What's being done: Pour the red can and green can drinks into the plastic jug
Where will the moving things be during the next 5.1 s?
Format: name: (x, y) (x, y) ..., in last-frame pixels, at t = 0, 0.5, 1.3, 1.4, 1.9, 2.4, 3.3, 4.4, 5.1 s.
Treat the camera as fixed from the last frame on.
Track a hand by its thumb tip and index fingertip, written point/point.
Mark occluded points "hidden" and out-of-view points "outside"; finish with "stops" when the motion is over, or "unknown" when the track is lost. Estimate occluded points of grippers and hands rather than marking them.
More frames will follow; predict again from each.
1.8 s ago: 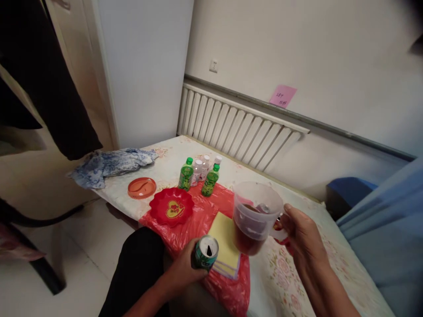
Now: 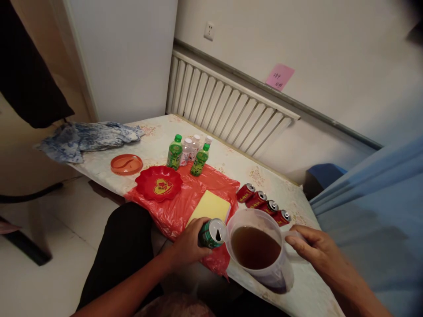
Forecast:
clear plastic jug: (258, 248) (255, 248) (253, 248) (253, 249) (252, 249) (251, 250) (251, 250) (249, 251) (247, 251)
right hand: (284, 235)/(296, 252) (281, 235)/(292, 250) (277, 237)/(292, 252) (277, 237)/(290, 251) (276, 238)/(290, 252) (275, 239)/(292, 252) (273, 239)/(292, 252) (272, 241)/(293, 252) (269, 241)/(291, 254)

